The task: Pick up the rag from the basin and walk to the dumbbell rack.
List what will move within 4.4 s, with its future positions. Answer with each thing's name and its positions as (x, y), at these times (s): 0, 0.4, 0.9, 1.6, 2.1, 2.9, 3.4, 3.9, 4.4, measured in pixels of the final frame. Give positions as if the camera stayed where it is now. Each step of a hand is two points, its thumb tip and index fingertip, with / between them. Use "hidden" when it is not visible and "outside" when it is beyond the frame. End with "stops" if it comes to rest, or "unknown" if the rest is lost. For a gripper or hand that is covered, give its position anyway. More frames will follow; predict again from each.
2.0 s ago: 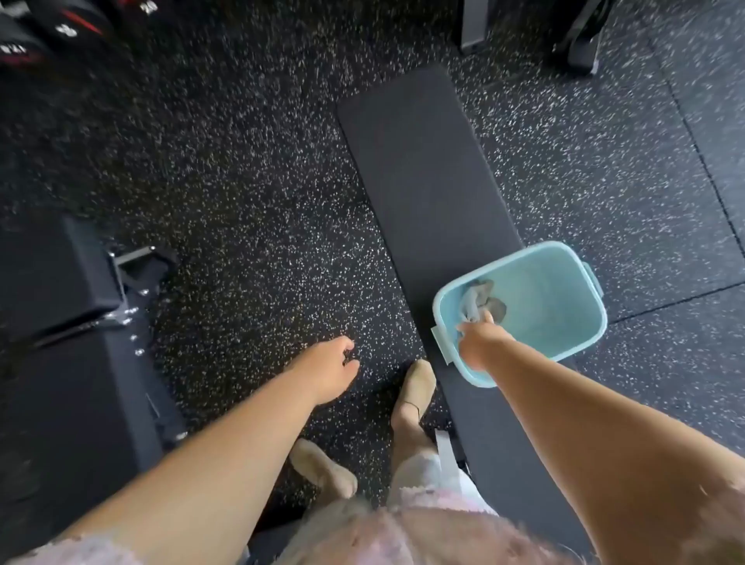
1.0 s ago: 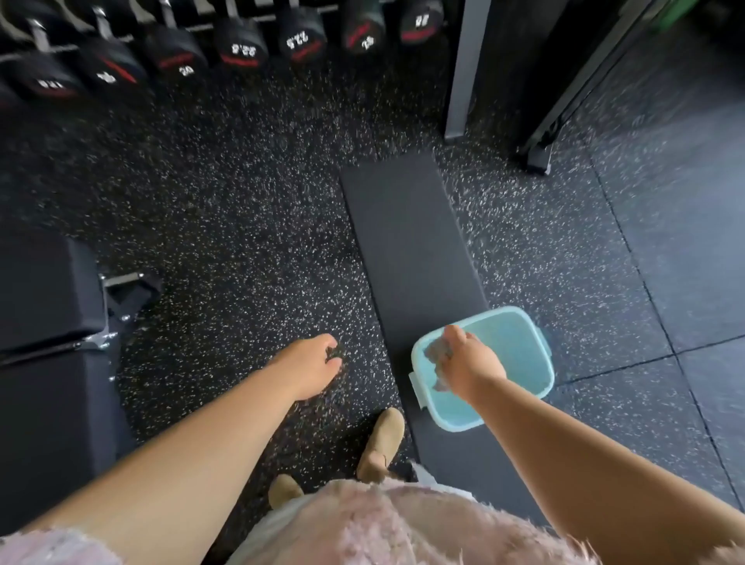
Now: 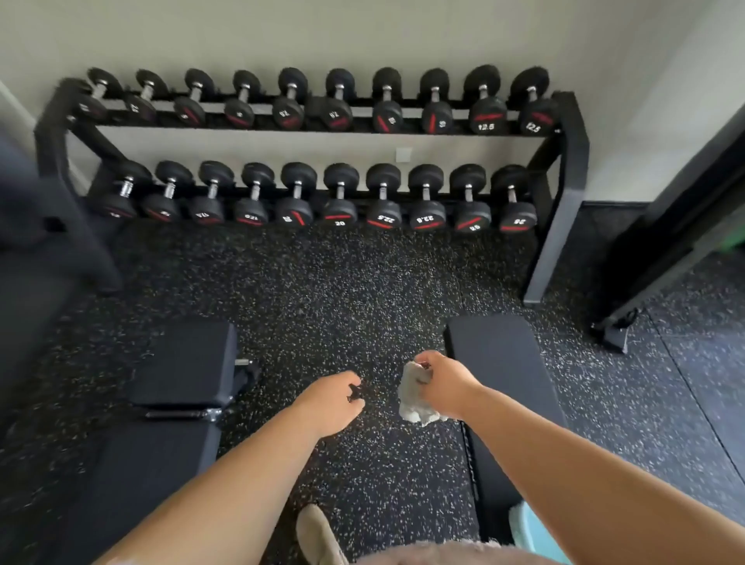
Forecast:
gray rag: (414, 394) (317, 358) (294, 314) (309, 220) (264, 184) (219, 144) (190, 135) (126, 129) (84, 120)
left hand: (362, 398)/(359, 380) (260, 362)/(260, 349) (239, 311)/(239, 300) (245, 212)/(241, 209) (208, 183)/(204, 183) (175, 142)/(171, 147) (143, 129)/(138, 136) (78, 129)/(77, 137) (41, 132)/(41, 138)
right hand: (421, 389)/(410, 372) (323, 330)/(325, 332) (290, 271)/(284, 277) (293, 196)/(298, 200) (246, 161)/(254, 165) (198, 121)/(206, 125) (176, 121)/(180, 125) (113, 111)/(118, 116) (75, 101)/(79, 99)

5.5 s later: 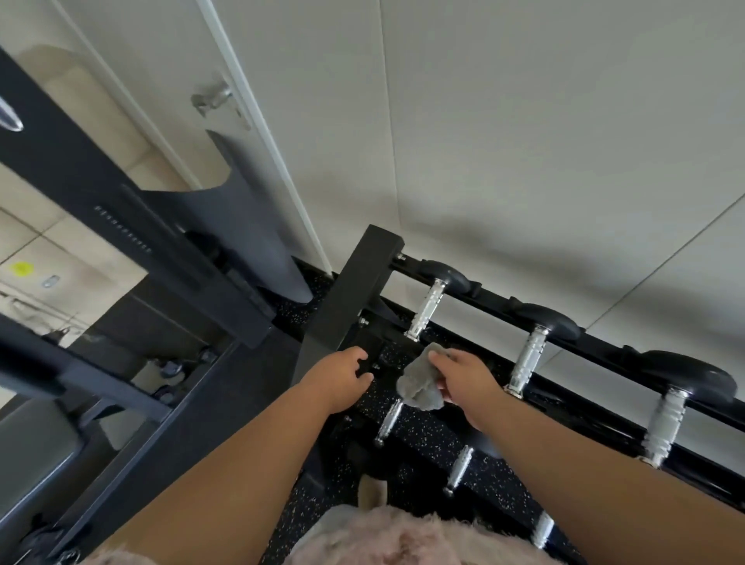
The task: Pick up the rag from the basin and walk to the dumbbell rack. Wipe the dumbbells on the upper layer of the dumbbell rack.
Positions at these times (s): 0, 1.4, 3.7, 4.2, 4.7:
gray rag: (421, 380) (411, 338) hidden (413, 344) (420, 343)
left hand: (370, 373)/(366, 351) (396, 333)/(403, 330) (410, 308)/(449, 321) (418, 324)/(447, 320) (422, 324)/(447, 321)
right hand: (429, 353)/(425, 365) (410, 350)/(422, 340) unknown

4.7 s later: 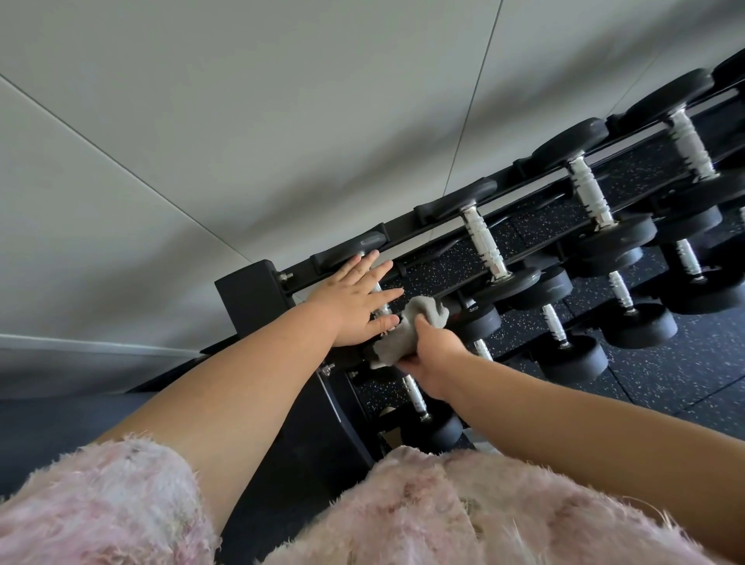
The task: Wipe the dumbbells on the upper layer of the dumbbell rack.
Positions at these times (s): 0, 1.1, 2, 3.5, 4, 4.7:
gray rag: (405, 328) (365, 260) (356, 250) (340, 249) (350, 233) (394, 254)
left hand: (396, 315)/(400, 285) (408, 329)/(390, 302) (415, 311)/(393, 283) (404, 310)/(393, 295) (405, 311)/(393, 295) (404, 306)/(359, 286)
right hand: (411, 316)/(402, 328) (357, 242)/(354, 221) (355, 234)/(356, 225) (331, 239)/(326, 235) (357, 230)/(351, 216) (396, 241)/(402, 260)

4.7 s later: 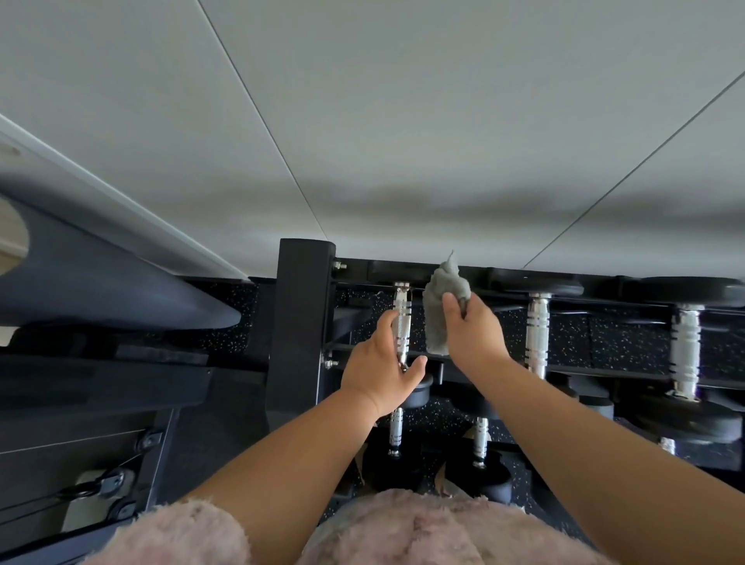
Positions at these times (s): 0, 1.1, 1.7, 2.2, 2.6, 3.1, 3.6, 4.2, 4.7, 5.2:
gray rag: (442, 303) (410, 324) (412, 325) (427, 340) (504, 345) (550, 376) (573, 396) (566, 391) (557, 383) (560, 390)
left hand: (424, 355)/(395, 312) (423, 357)/(389, 322) (427, 353)/(390, 312) (430, 358)/(394, 311) (447, 374)/(434, 332) (501, 418)/(504, 366) (530, 426)/(520, 373) (527, 425)/(514, 371) (523, 434)/(516, 378) (522, 435)/(514, 376)
right hand: (450, 293)/(447, 312) (402, 307)/(411, 313) (412, 305)/(405, 323) (430, 330)/(424, 341) (499, 344)/(509, 345) (549, 397)/(549, 375) (580, 386)/(574, 386) (568, 395)/(566, 382) (565, 383)/(559, 380) (555, 389)/(553, 378)

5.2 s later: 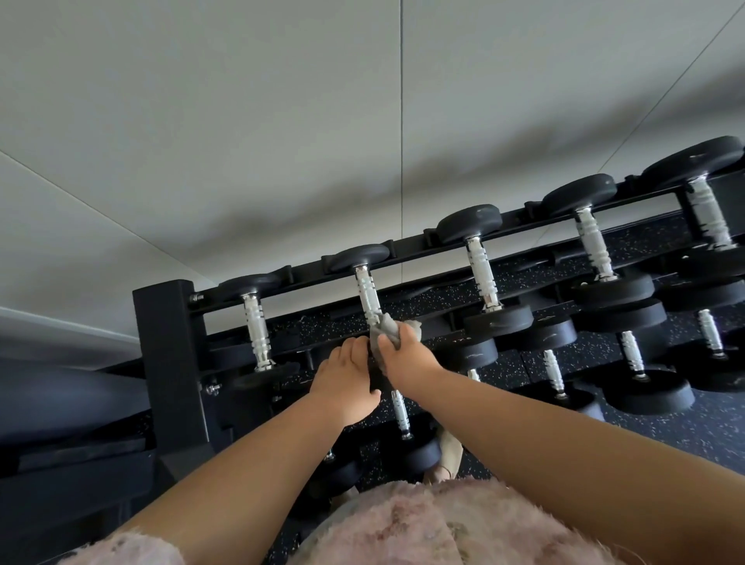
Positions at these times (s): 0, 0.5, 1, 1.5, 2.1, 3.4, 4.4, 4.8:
gray rag: (390, 335) (403, 332) (391, 312) (379, 305) (373, 304) (381, 316) (372, 295) (363, 302)
right hand: (380, 335)/(387, 328) (401, 316)/(409, 331) (388, 308)/(388, 299) (374, 308)/(381, 289) (367, 297)/(380, 304) (375, 312)/(390, 323) (372, 284)/(382, 272) (383, 332)/(359, 300)

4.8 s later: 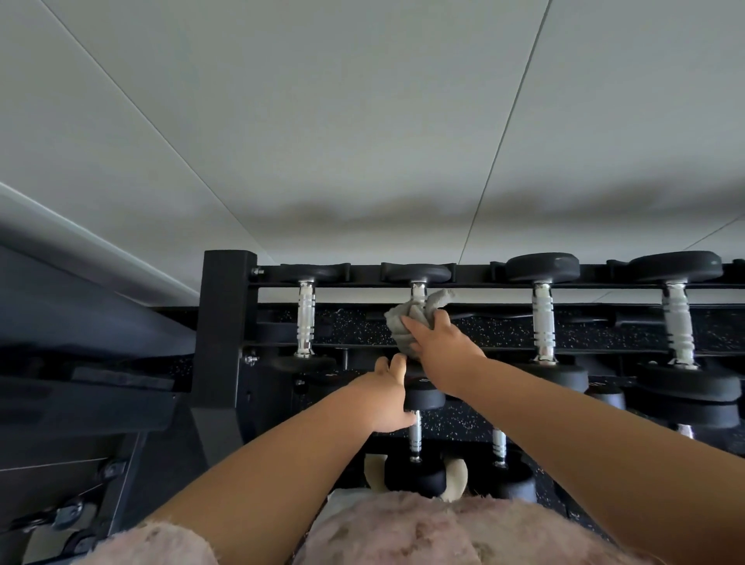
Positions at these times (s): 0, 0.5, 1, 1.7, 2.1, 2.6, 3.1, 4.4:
gray rag: (412, 319) (412, 334) (408, 328) (419, 333) (421, 315) (432, 259) (419, 273) (417, 275)
left hand: (412, 413)/(399, 357) (413, 412)/(401, 356) (419, 402)/(397, 352) (445, 369)/(394, 363) (448, 362)/(391, 337) (457, 355)/(405, 316) (454, 340)/(401, 313) (442, 335)/(399, 314)
right hand: (424, 354)/(408, 316) (431, 363)/(407, 341) (416, 329)/(410, 328) (428, 334)/(435, 337) (424, 309)/(423, 316) (445, 264)/(435, 247) (435, 258)/(427, 270) (404, 246)/(419, 265)

